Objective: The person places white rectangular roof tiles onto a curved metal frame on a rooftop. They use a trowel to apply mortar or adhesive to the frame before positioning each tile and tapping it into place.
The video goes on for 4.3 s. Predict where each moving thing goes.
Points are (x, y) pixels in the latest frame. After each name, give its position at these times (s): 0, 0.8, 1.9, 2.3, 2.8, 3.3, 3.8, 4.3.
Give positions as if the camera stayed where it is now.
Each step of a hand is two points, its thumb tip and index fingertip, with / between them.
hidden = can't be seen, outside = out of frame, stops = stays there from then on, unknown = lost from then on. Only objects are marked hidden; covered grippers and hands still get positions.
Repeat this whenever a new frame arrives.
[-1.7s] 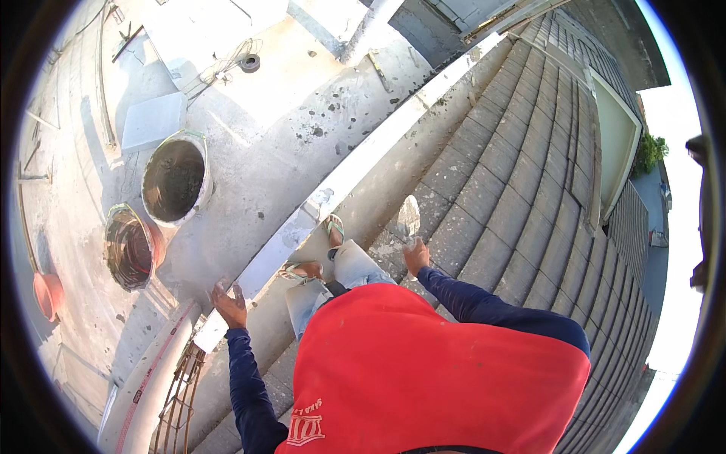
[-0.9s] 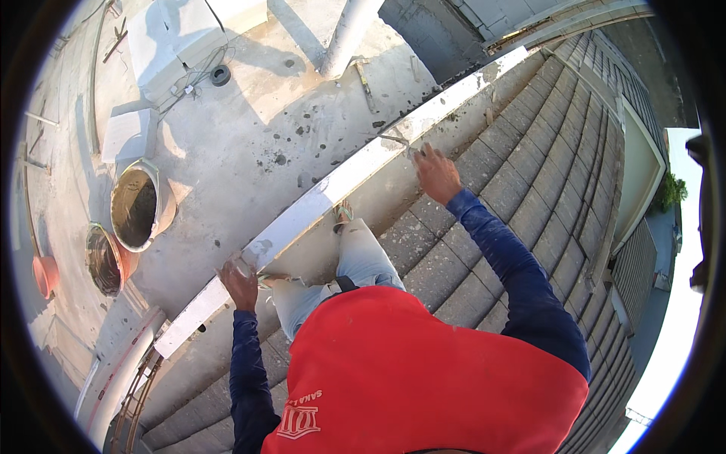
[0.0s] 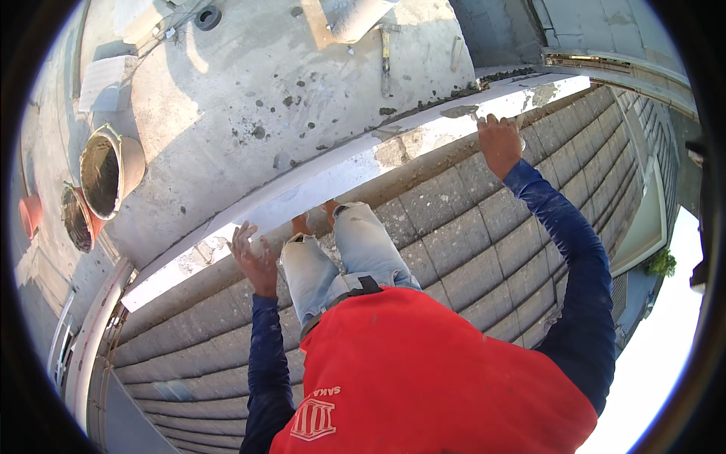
metal mortar trowel: (463, 112) (361, 166) (432, 270) (458, 223) (502, 66) (433, 33) stops
claw hammer with yellow handle: (386, 57) (386, 57) (386, 57) (386, 57) (386, 57) (386, 57) (405, 49) (435, 86)
left hand: (262, 239)/(255, 230) (260, 211)/(257, 203) (310, 169)/(304, 154) (302, 164)/(298, 153) (403, 166)/(385, 133) (411, 172)/(399, 135) (413, 172)/(398, 141) (411, 169)/(401, 134)
right hand: (489, 135)/(487, 126) (404, 202)/(399, 180) (405, 284)/(413, 281) (435, 239)/(442, 234) (495, 96)/(500, 85) (395, 72)/(403, 66) (399, 70)/(407, 70) (448, 102)/(453, 108)

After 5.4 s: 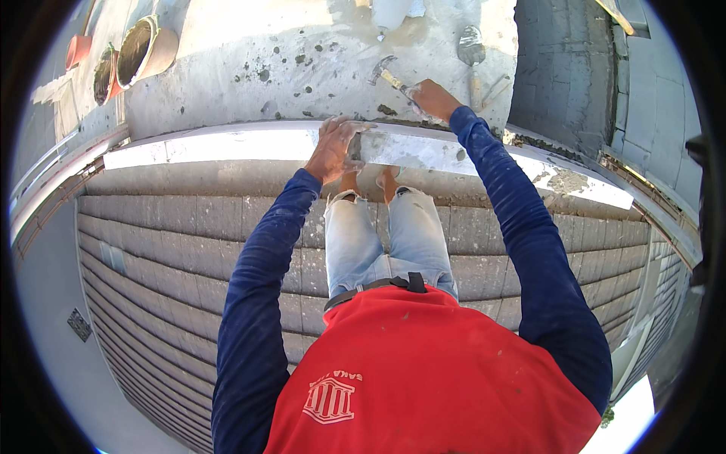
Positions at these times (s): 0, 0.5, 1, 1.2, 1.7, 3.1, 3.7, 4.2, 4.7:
claw hammer with yellow handle: (400, 86) (394, 109) (394, 112) (397, 85) (396, 111) (481, 221) (374, 310) (466, 269) (537, 152)
left hand: (360, 168)/(368, 127) (366, 167)/(368, 128) (363, 164)/(368, 125) (364, 164)/(367, 125) (365, 163)/(367, 123) (350, 122)/(348, 107) (379, 110)/(384, 97) (429, 114)/(434, 101) (532, 160)/(524, 158)
right hand: (411, 95)/(417, 106) (405, 104)/(419, 109) (407, 110)/(418, 108) (413, 95)/(421, 100) (406, 109)/(416, 114) (467, 253)/(473, 243) (367, 292)/(361, 293) (444, 266)/(443, 266) (536, 215)/(542, 201)

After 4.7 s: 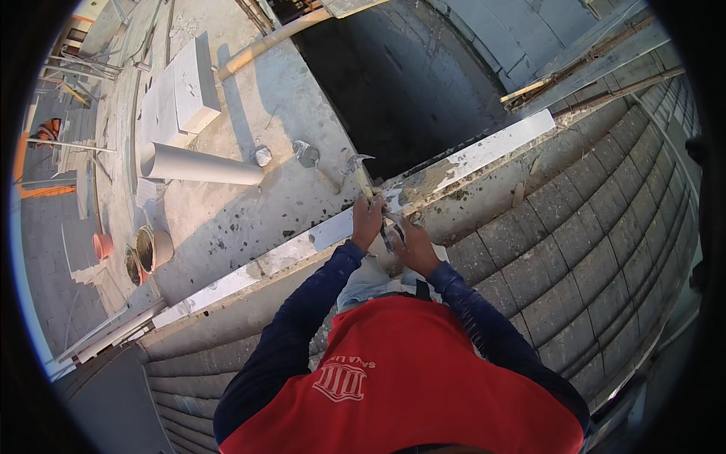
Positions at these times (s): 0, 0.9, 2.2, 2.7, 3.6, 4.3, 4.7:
claw hammer with yellow handle: (369, 191) (295, 182) stops
white lightweight concrete block: (149, 193) (149, 193) (150, 194) (157, 201) (148, 189) (150, 293) (245, 307)
left hand: (378, 197)/(378, 200) (260, 248)/(253, 243) (159, 180)/(146, 188) (151, 191)/(140, 204) (149, 185)/(138, 193) (149, 320)/(129, 302) (239, 315)/(224, 270)
right hand: (392, 239)/(395, 223) (343, 255)/(340, 250) (228, 192)/(227, 178) (229, 194)/(230, 180) (229, 191)/(227, 177) (189, 244)/(197, 236) (423, 309)/(428, 310)

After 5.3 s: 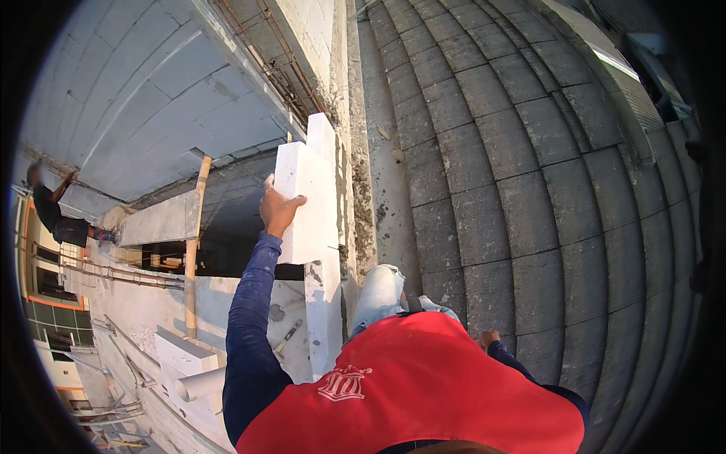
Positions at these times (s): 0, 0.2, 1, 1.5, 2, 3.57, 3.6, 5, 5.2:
white lightweight concrete block: (304, 204) (306, 154) (290, 109) (302, 143) stops
thin white string line: hidden hidden hidden hidden hidden hidden hidden (281, 68) (287, 83)
left hand: (302, 200)/(271, 178) (306, 158)/(278, 146) (313, 138)/(285, 134) (300, 162)/(306, 165) (302, 157)/(309, 160) (310, 150)/(312, 149) (310, 150)/(313, 149) (303, 142)/(304, 145) (305, 142)/(304, 144)
right hand: (484, 332)/(482, 335) (480, 321)/(476, 324) (421, 169)/(419, 174) (323, 117)/(325, 119) (347, 112)/(349, 114) (301, 136)/(302, 137) (302, 138)/(302, 138) (284, 128)/(284, 131) (265, 132)/(267, 137)

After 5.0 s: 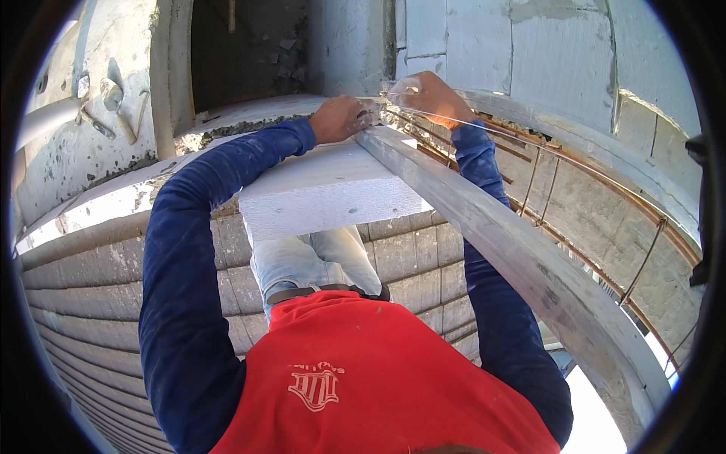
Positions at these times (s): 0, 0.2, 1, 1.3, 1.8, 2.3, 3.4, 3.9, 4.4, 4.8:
thin white string line: (533, 145) (497, 150) (521, 175) (540, 207) (609, 228) (549, 193) (490, 194) (533, 197) (455, 141) (426, 110)
left hand: (372, 121)/(369, 114) (371, 126)/(371, 116) (352, 106)/(352, 114) (352, 100)/(353, 108) (399, 102)/(396, 98) (366, 164)/(354, 123) (330, 214)/(341, 165) (382, 169)/(400, 133) (425, 62)/(420, 73) (431, 73)/(439, 62)
right hand: (407, 99)/(404, 90) (406, 59)/(396, 59) (436, 105)/(442, 126) (424, 149)/(428, 147) (395, 120)/(394, 119) (419, 143)/(421, 142) (361, 169)/(362, 156) (388, 190)/(389, 167) (471, 185)/(467, 171) (435, 124)/(420, 121)

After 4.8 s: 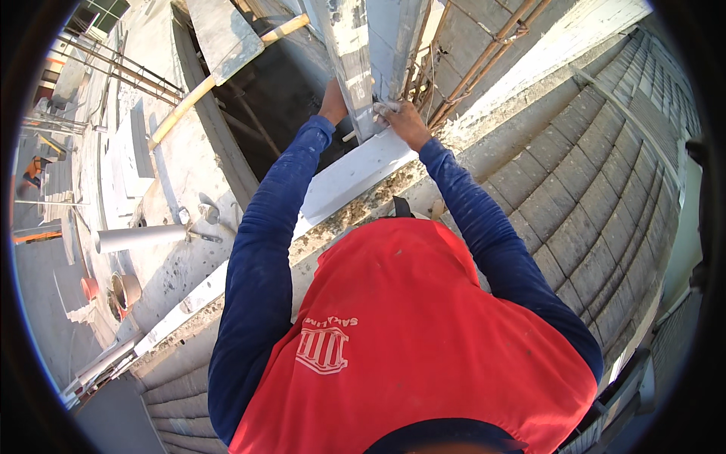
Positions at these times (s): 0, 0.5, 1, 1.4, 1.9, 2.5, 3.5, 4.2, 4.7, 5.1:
thin white string line: (377, 108) (353, 114) (340, 116) (334, 128) (332, 152) (334, 155) (381, 123) (365, 125) (356, 120) (352, 123)
left hand: (364, 89)/(365, 81) (347, 114)/(348, 105) (311, 114)/(317, 113) (302, 133)/(307, 133) (323, 162)/(322, 160) (368, 175)/(371, 167) (365, 146)/(357, 142) (356, 143)/(352, 136) stops
right hand: (379, 108)/(377, 115) (368, 108)/(373, 118) (353, 113)/(354, 119) (363, 111)/(365, 112) (351, 168)/(353, 154) (372, 167)/(371, 154) (401, 110)/(404, 110) (389, 111)/(391, 114) (371, 105)/(364, 109) (362, 96)/(356, 101)

